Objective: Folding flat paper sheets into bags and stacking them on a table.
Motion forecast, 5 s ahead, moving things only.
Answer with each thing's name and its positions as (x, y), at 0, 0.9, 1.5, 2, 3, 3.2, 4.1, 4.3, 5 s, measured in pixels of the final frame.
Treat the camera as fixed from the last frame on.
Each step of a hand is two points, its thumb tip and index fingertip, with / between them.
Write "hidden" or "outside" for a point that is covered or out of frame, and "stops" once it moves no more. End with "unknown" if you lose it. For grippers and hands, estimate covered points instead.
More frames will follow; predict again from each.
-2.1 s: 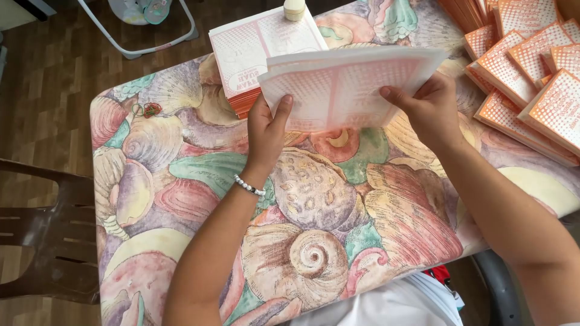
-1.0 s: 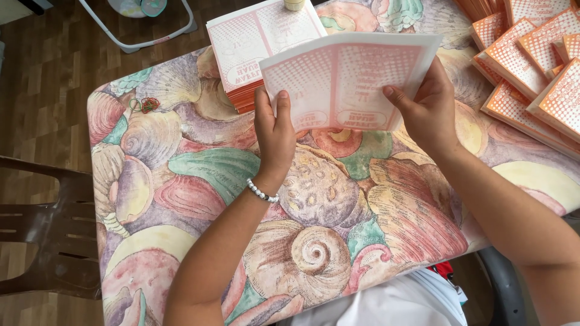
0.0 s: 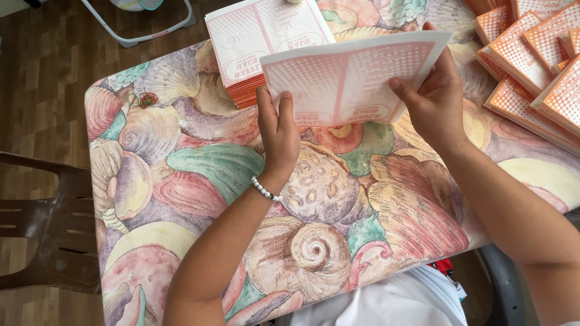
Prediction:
orange-and-white printed paper sheets: (346, 81) (343, 80) (344, 79) (344, 81) (343, 80) (343, 81) (331, 100) (352, 158) (358, 175)
left hand: (284, 94)/(284, 102) (283, 102)/(288, 105) (284, 103)/(292, 106) (286, 103)/(290, 94) (290, 103)/(288, 87) (290, 102)/(289, 85) (303, 123)/(314, 129) (313, 180)/(328, 172) (299, 142)/(302, 134)
right hand: (392, 80)/(428, 28) (389, 82)/(395, 63) (385, 85)/(389, 73) (381, 90)/(385, 77) (379, 95)/(382, 82) (383, 96)/(384, 78) (324, 48)/(328, 55) (331, 98)/(333, 102) (326, 135)/(322, 134)

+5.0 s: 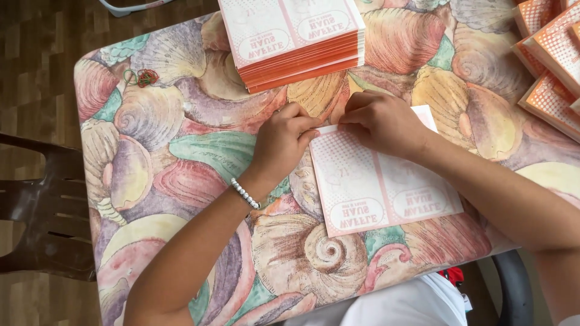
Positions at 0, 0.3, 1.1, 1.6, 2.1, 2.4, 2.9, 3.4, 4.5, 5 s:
left hand: (317, 132)/(321, 124) (316, 134)/(319, 132) (314, 134)/(318, 132) (314, 135)/(318, 133) (314, 131)/(319, 133) (317, 130)/(318, 133) (325, 132)/(316, 142) (327, 136)/(319, 143) (329, 161)/(338, 135) (328, 158)/(342, 133)
right hand: (347, 127)/(343, 125) (345, 127)/(338, 125) (382, 119)/(362, 124) (390, 116)/(375, 118) (369, 123)/(360, 126) (369, 131)/(358, 128) (366, 138)/(357, 132) (374, 139)/(345, 130) (372, 137)/(379, 141) (371, 139)/(373, 138)

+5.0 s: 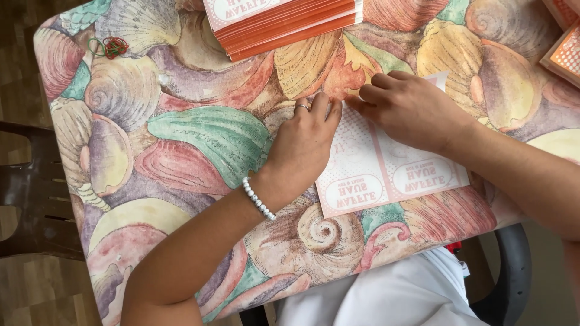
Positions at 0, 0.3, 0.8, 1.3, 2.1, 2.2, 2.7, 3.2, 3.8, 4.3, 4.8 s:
orange-and-white printed paper sheets: (382, 146) (380, 148) (382, 149) (380, 149) (380, 149) (379, 150) (381, 149) (378, 147) (376, 146) (437, 85) (410, 90)
left hand: (317, 130)/(332, 101) (317, 127)/(341, 100) (322, 137)/(339, 101) (326, 124)/(364, 93) (341, 122)/(370, 91) (340, 122)/(369, 92) (339, 122)/(370, 91) (314, 127)/(325, 102) (392, 121)/(370, 80) (402, 82)/(401, 60) (348, 98)/(352, 89)
right hand: (364, 107)/(367, 106) (392, 98)/(384, 94) (392, 97)/(407, 100) (408, 101)/(381, 89) (421, 94)/(399, 87) (425, 93)/(399, 89) (433, 89)/(409, 84) (365, 105)/(362, 102) (429, 92)/(422, 97) (557, 11)/(527, 11) (463, 10)/outside

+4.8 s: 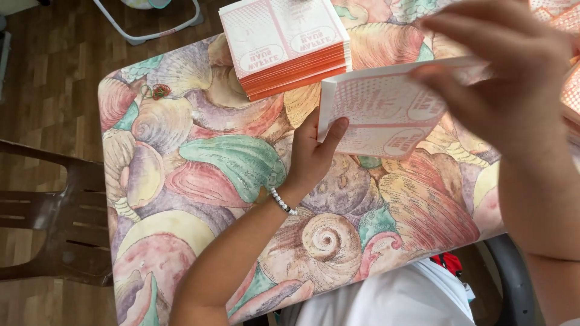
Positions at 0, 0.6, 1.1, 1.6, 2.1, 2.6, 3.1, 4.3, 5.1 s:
orange-and-white printed paper sheets: (385, 113) (391, 156) (357, 182) (356, 180) (356, 182) (357, 182) (360, 183) (367, 187) (365, 183)
left hand: (344, 122)/(347, 117) (360, 177)/(354, 173) (311, 169)/(300, 147) (309, 169)/(302, 137) (310, 169)/(304, 134) (313, 169)/(304, 141) (313, 170)/(304, 139) (319, 171)/(327, 137) (318, 169)/(331, 136)
right hand: (406, 62)/(427, 22) (323, 97)/(330, 94) (310, 133)/(306, 129) (313, 136)/(308, 131) (319, 141)/(319, 141) (327, 143)/(332, 147) (328, 142)/(332, 146) (388, 130)/(384, 135) (391, 141)/(373, 136)

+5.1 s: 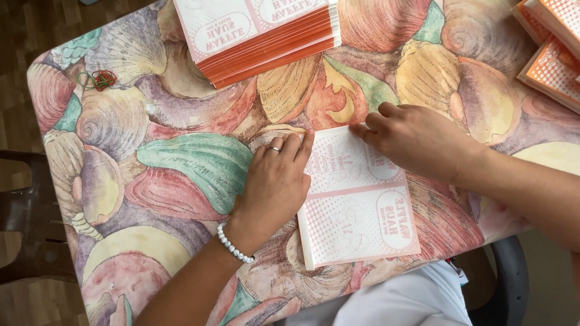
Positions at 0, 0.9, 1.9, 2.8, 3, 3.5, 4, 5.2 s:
orange-and-white printed paper sheets: (353, 190) (353, 189) (350, 191) (354, 195) (349, 174) (382, 104) (373, 120) (389, 132)
left hand: (298, 174)/(312, 134) (300, 164)/(323, 132) (288, 157)/(295, 146) (316, 154)/(305, 142) (310, 132)/(302, 131) (318, 136)/(321, 109) (312, 128)/(318, 118) (357, 120)/(352, 88)
right hand: (385, 137)/(364, 131) (386, 136)/(366, 130) (394, 137)/(393, 136) (396, 133)/(393, 131) (401, 123)/(433, 65) (402, 117)/(411, 88) (411, 128)/(410, 117) (381, 122)/(398, 69)

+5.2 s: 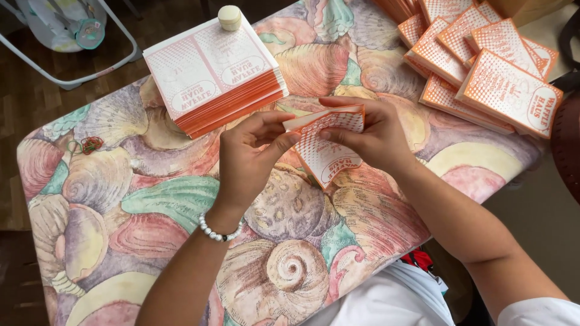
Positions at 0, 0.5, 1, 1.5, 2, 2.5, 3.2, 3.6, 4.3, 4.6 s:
orange-and-white printed paper sheets: (326, 143) (329, 147) (328, 149) (325, 148) (328, 143) (325, 149) (288, 155) (298, 161) (331, 179) (299, 173)
left hand: (299, 135)/(292, 115) (298, 137)/(295, 125) (298, 138)/(296, 133) (306, 141)/(289, 119) (306, 142)/(295, 138) (298, 136)/(291, 127) (268, 132)/(264, 127) (257, 135)/(258, 134) (284, 151)/(281, 149) (252, 148)/(250, 145)
right hand: (323, 140)/(325, 101) (325, 139)/(329, 116) (325, 140)/(332, 132) (322, 145)/(333, 130) (323, 136)/(330, 125) (326, 143)/(332, 130) (320, 178)/(324, 151) (352, 160)/(355, 91) (370, 130)/(370, 115) (287, 114)/(292, 115)

